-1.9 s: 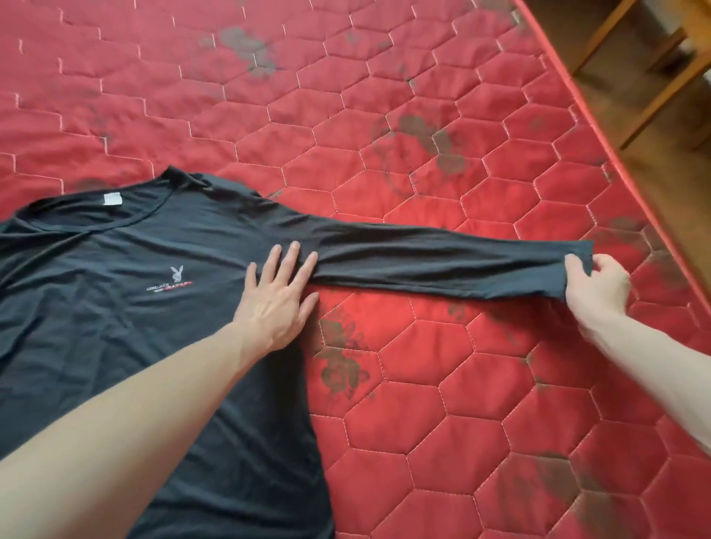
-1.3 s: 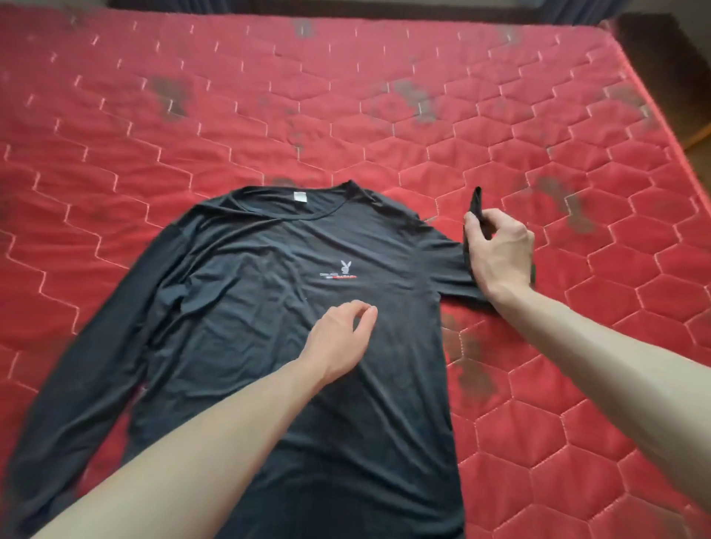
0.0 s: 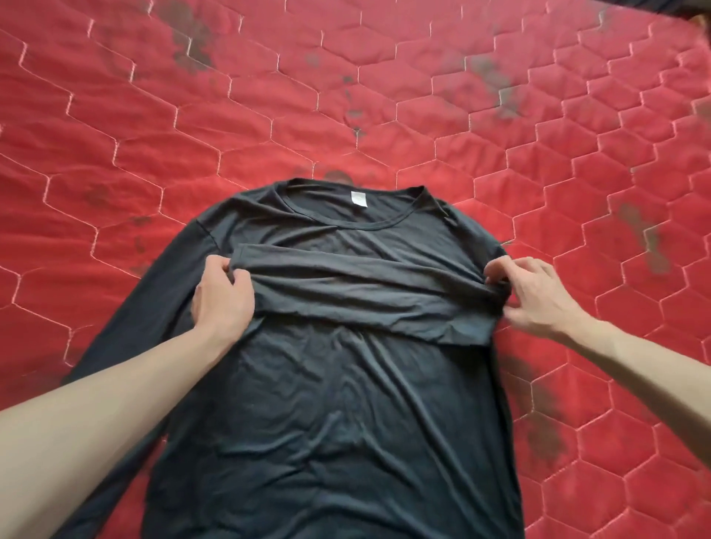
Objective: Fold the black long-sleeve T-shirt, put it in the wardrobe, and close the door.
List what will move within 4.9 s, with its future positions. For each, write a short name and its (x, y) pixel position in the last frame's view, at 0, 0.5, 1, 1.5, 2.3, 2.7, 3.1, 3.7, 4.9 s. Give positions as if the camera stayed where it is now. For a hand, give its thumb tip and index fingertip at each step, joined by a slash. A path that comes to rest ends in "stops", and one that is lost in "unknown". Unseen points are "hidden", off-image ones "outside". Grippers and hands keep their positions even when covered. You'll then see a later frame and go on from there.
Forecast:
black long-sleeve T-shirt: (339, 400) (345, 384) (347, 387) (351, 383) (324, 390) (295, 394) (266, 403) (233, 420) (293, 435)
left hand: (236, 270)/(235, 270) (224, 268)/(216, 260) (216, 262)/(211, 252) (201, 266)/(184, 243) (30, 318)/outside outside outside outside (65, 280)/(75, 255)
right hand: (514, 312)/(487, 285) (511, 249)/(508, 238) (456, 252)/(449, 241) (396, 261)/(384, 246) (227, 288)/(240, 236) (215, 290)/(232, 237) (212, 293)/(240, 238) (232, 272)/(231, 265) (175, 271)/(155, 290)

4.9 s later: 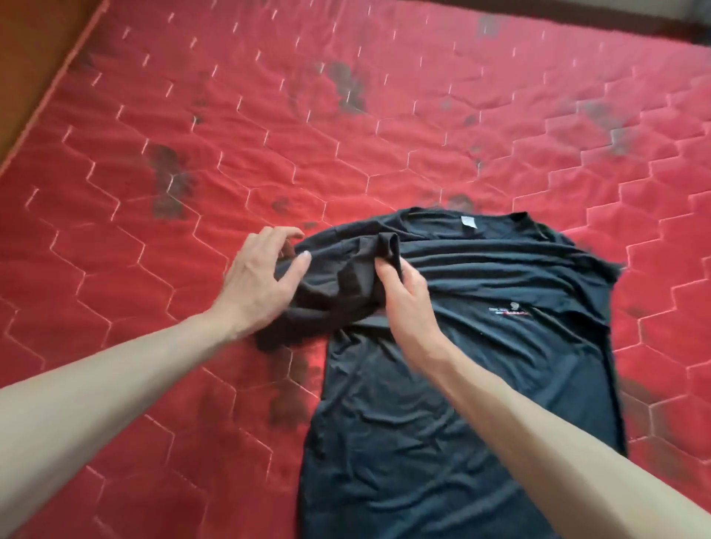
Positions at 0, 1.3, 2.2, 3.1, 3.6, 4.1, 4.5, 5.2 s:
black long-sleeve T-shirt: (461, 395) (472, 370) (468, 376) (476, 397) (483, 407) (479, 414) (476, 408) (484, 345)
left hand: (304, 257)/(301, 242) (374, 215)/(357, 222) (414, 302)/(418, 269) (375, 458)/(318, 430) (321, 507)/outside outside (330, 527)/outside (343, 373)/(331, 359)
right hand: (376, 258)/(361, 271) (603, 264)/(605, 269) (522, 291)/(534, 261) (610, 500)/(642, 471) outside outside outside (633, 390)/(644, 387)

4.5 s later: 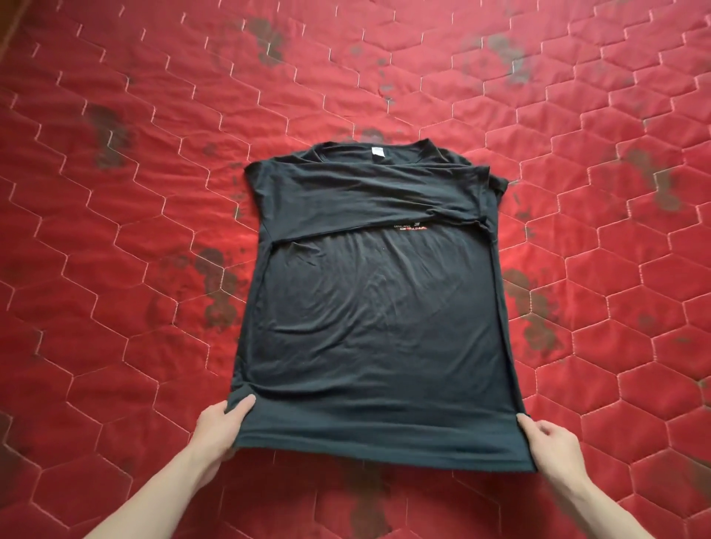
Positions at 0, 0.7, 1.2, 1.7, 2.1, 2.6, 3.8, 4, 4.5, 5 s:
black long-sleeve T-shirt: (378, 302) (375, 245) (374, 242) (374, 239) (376, 233) (375, 235) (371, 252) (372, 284) (375, 306) (384, 270)
left hand: (255, 398)/(255, 414) (257, 276)/(243, 264) (242, 241)/(250, 232) (298, 249)/(305, 221) (297, 224)/(288, 225) (270, 215)/(266, 205) (227, 334)/(267, 295) (206, 358)/(257, 324) (233, 347)/(233, 345) (248, 242)/(247, 244)
right hand: (518, 418)/(523, 448) (508, 276)/(510, 268) (504, 247)/(498, 239) (465, 253)/(452, 225) (473, 208)/(485, 208) (479, 218)/(478, 202) (501, 336)/(486, 321) (508, 401)/(499, 394) (524, 388)/(507, 391) (535, 267)/(528, 269)

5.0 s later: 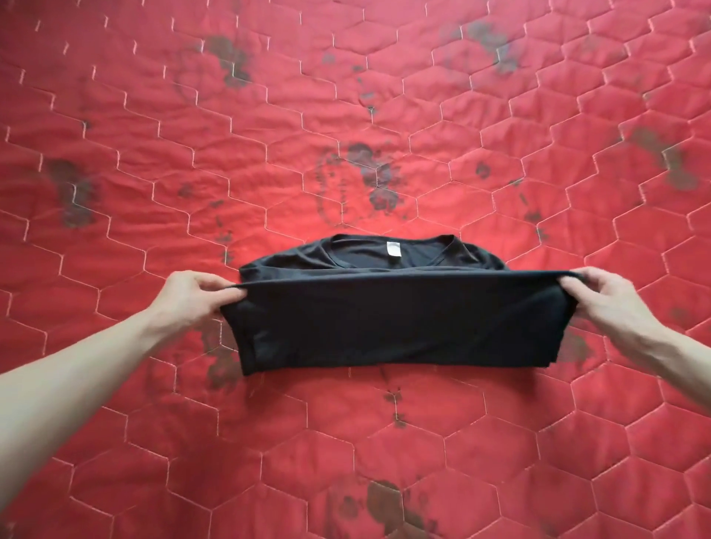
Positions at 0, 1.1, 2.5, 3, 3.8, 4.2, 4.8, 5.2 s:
black long-sleeve T-shirt: (398, 306) (392, 290) (401, 291) (357, 289) (314, 291) stops
left hand: (244, 296)/(242, 298) (362, 305)/(359, 269) (411, 335)/(411, 297) (360, 285)/(364, 263) (266, 283)/(274, 291) (266, 272)/(259, 274) (304, 302)/(298, 266) (292, 286)/(277, 252)
right hand: (560, 280)/(552, 282) (433, 293)/(438, 261) (500, 297)/(514, 296) (436, 281)/(428, 265) (312, 301)/(308, 283) (323, 309)/(330, 277) (356, 292)/(377, 261) (357, 285)/(376, 253)

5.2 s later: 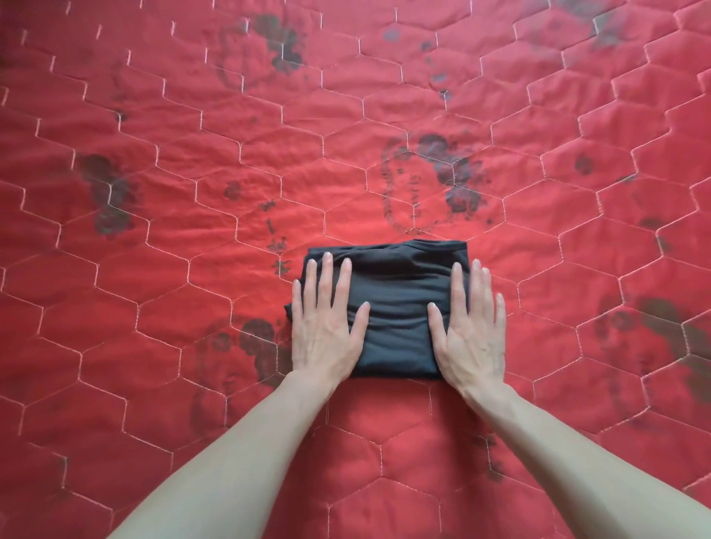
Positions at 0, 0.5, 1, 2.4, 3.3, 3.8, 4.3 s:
black long-sleeve T-shirt: (389, 309) (389, 313) (397, 328) hidden hidden hidden hidden
left hand: (362, 304)/(343, 263) (348, 298)/(310, 267) (353, 301)/(335, 313) unknown
right hand: (438, 304)/(461, 266) (405, 290)/(412, 255) (434, 318)/(431, 316) unknown

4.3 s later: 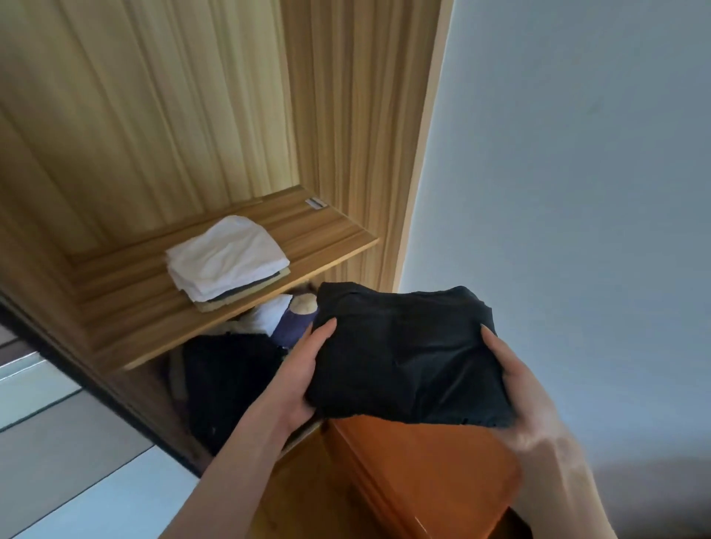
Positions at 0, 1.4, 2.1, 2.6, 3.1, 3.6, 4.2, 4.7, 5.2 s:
black long-sleeve T-shirt: (405, 356) (222, 251) (233, 255) (228, 257) (220, 244) stops
left hand: (339, 322)/(345, 321) (157, 238)/(159, 245) (182, 252)/(175, 251) (212, 253)/(198, 246) (195, 254)/(184, 250) (139, 307)/(128, 292) outside outside outside
right hand: (471, 328)/(442, 338) (255, 213)/(254, 209) (265, 227)/(270, 221) (239, 243)/(238, 231) (223, 244)/(228, 230) (175, 283)/(192, 260) outside outside outside

